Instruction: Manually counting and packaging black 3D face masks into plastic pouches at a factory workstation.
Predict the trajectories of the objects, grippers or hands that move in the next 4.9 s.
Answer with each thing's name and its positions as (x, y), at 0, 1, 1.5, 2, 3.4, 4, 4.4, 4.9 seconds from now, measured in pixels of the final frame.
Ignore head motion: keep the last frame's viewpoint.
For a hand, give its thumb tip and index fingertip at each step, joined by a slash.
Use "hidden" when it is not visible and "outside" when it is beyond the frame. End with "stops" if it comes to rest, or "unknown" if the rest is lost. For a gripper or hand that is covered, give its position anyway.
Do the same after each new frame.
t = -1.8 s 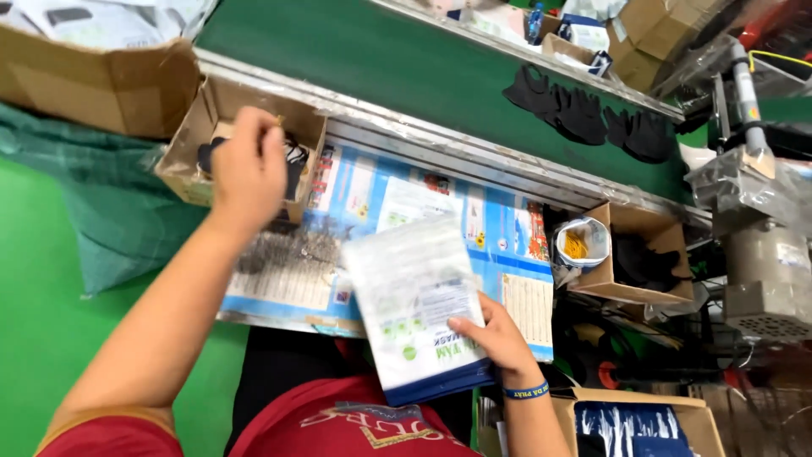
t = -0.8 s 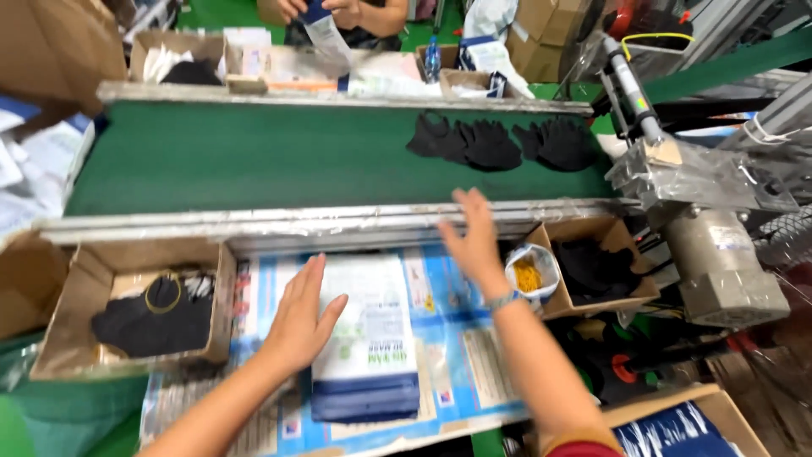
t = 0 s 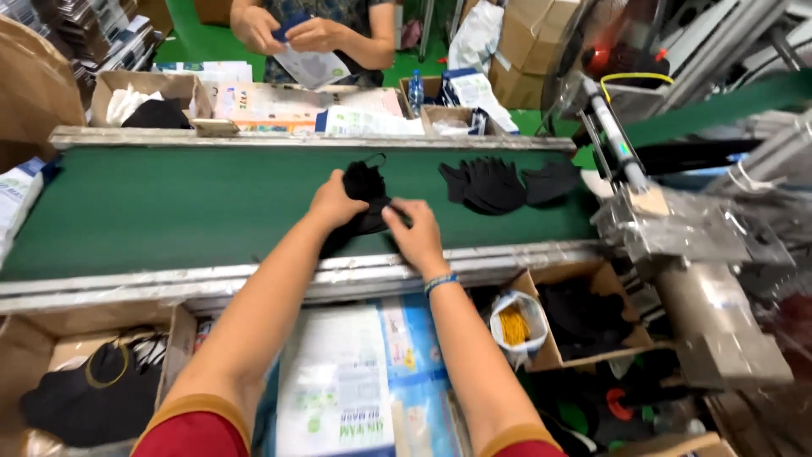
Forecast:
bunch of black masks: (363, 203) outside outside outside hidden outside outside outside
white and blue mask pouch: hidden hidden hidden hidden (323, 423) (339, 409) (320, 434) outside
right hand: (386, 214)/(394, 203) outside outside outside outside/(361, 449) outside outside outside

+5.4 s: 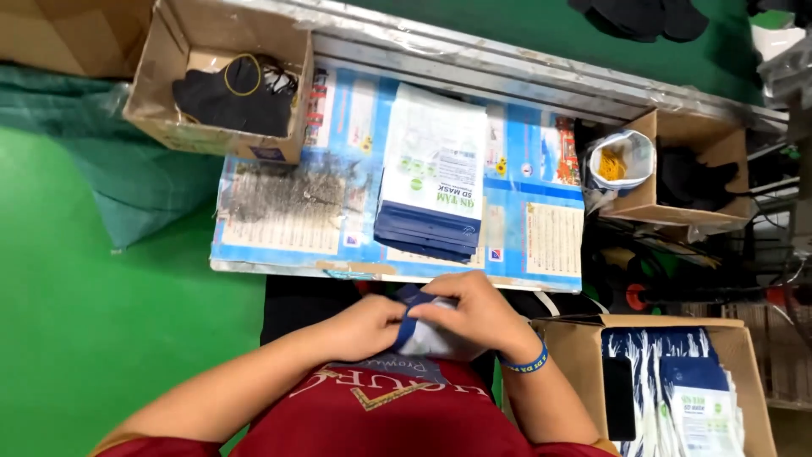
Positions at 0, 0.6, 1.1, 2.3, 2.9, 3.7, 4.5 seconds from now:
white and blue mask pouch: (438, 328) (426, 266) outside hidden hidden hidden hidden
bunch of black masks: hidden outside outside (363, 192) (332, 240) (294, 290) (444, 304)
white and blue mask pouch: hidden hidden hidden hidden hidden (438, 164) (449, 183)
left hand: (410, 330)/(419, 328) (419, 233)/(412, 229) (314, 113)/(318, 96) (359, 223)/(330, 132) (326, 252)/(319, 200) (310, 281)/(325, 253) (406, 298)/(406, 278)
right hand: (416, 321)/(420, 303) (471, 239)/(468, 232) (608, 28)/(654, 12) (384, 224)/(380, 203) (346, 253)/(330, 216) (420, 244)/(416, 231) (439, 213)/(429, 198)

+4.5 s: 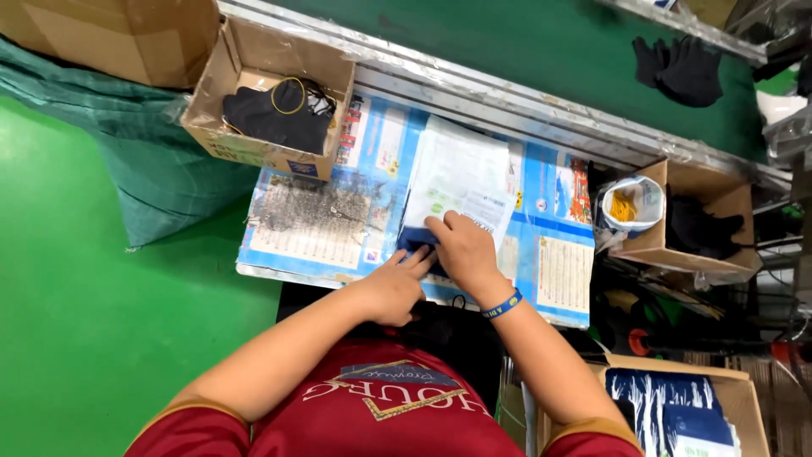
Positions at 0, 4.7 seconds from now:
white and blue mask pouch: (459, 209) (447, 262)
left hand: (408, 318)/(410, 298) (413, 223)/(410, 223)

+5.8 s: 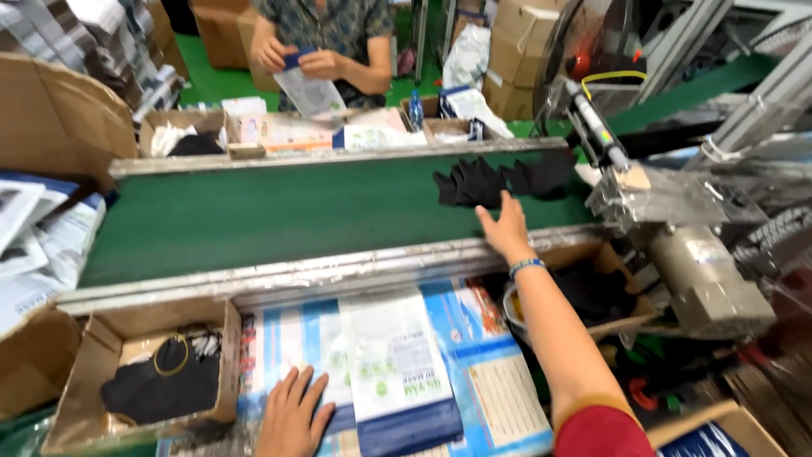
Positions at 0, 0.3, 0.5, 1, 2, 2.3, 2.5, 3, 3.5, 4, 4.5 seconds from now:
bunch of black masks: (472, 185) (388, 196) (347, 222) (360, 207) outside outside outside outside outside outside outside
left hand: (329, 407)/(322, 375) (329, 403)/(322, 377) (333, 336)/(321, 317) (363, 221)/(330, 208) outside/(252, 439) outside/(249, 443) outside/(267, 446) outside outside outside outside
right hand: (475, 211)/(500, 191) (396, 217)/(414, 207) (363, 232)/(374, 217) (366, 232)/(377, 214) outside/(263, 435) outside/(277, 445) outside/(279, 455) outside (419, 424)/(408, 401) (418, 417)/(415, 391) (419, 414)/(419, 400)

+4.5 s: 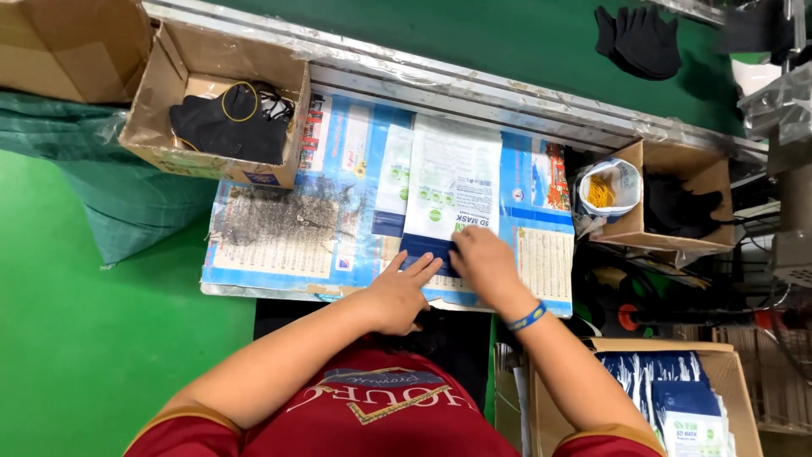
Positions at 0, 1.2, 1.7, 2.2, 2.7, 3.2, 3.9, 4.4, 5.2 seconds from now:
bunch of black masks: (438, 340) (385, 246) (378, 250) (372, 259) (390, 243) (387, 218) (429, 233) (432, 247) (412, 296)
white and blue mask pouch: (452, 193) (470, 204) (460, 209) (447, 210) (466, 203) (450, 214) (423, 271) (429, 270) (416, 324)
left hand: (417, 334)/(422, 314) (398, 223)/(397, 207) (390, 236)/(386, 225) (380, 241)/(383, 232) (389, 241)/(406, 223) (401, 242)/(413, 234) (411, 257)/(426, 238) (361, 310)/(371, 283) (348, 386)/(346, 356)
right hand: (451, 252)/(455, 240) (412, 232)/(418, 200) (392, 247)/(401, 205) (387, 255)/(389, 213) (399, 257)/(401, 214) (406, 247)/(409, 206) (434, 259)/(425, 220) (447, 252)/(443, 216) (438, 295)/(414, 259)

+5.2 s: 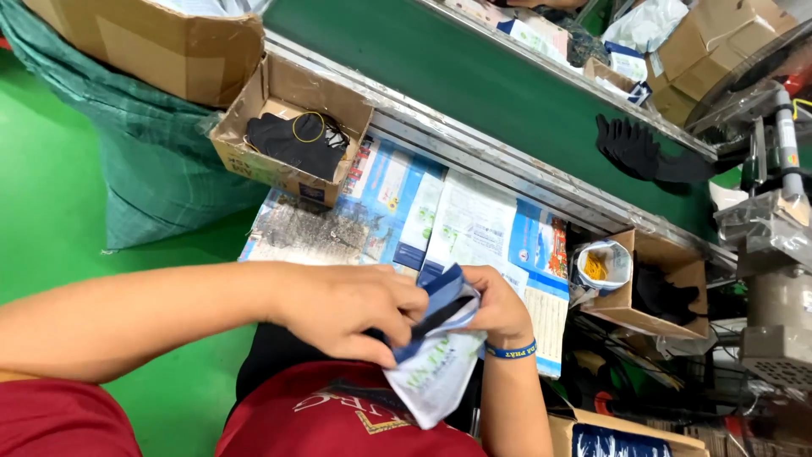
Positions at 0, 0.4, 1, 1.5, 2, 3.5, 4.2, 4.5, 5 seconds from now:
stack of empty mask pouches: (472, 248) (472, 248) (472, 248) (472, 248) (472, 248) (463, 252) (462, 243) (458, 236) (472, 230)
bunch of black masks: (438, 317) (448, 293) hidden hidden hidden hidden hidden hidden hidden
white and blue mask pouch: (435, 345) (438, 314) (431, 291) (438, 306) (436, 310) outside hidden hidden hidden
left hand: (386, 377)/(384, 352) (397, 254)/(400, 240) (410, 288)/(413, 252) (431, 296)/(427, 282) (424, 269)/(415, 262) (439, 245)/(423, 202) (431, 252)/(437, 226) (423, 243)/(426, 216) (414, 238)/(421, 213)
right hand: (454, 326)/(436, 290) (463, 312)/(460, 272) (447, 279)/(447, 275) (460, 295)/(459, 293) (529, 294)/(518, 296) (472, 270)/(498, 251) (479, 258)/(493, 245) (477, 257)/(492, 244) (482, 256)/(501, 237)

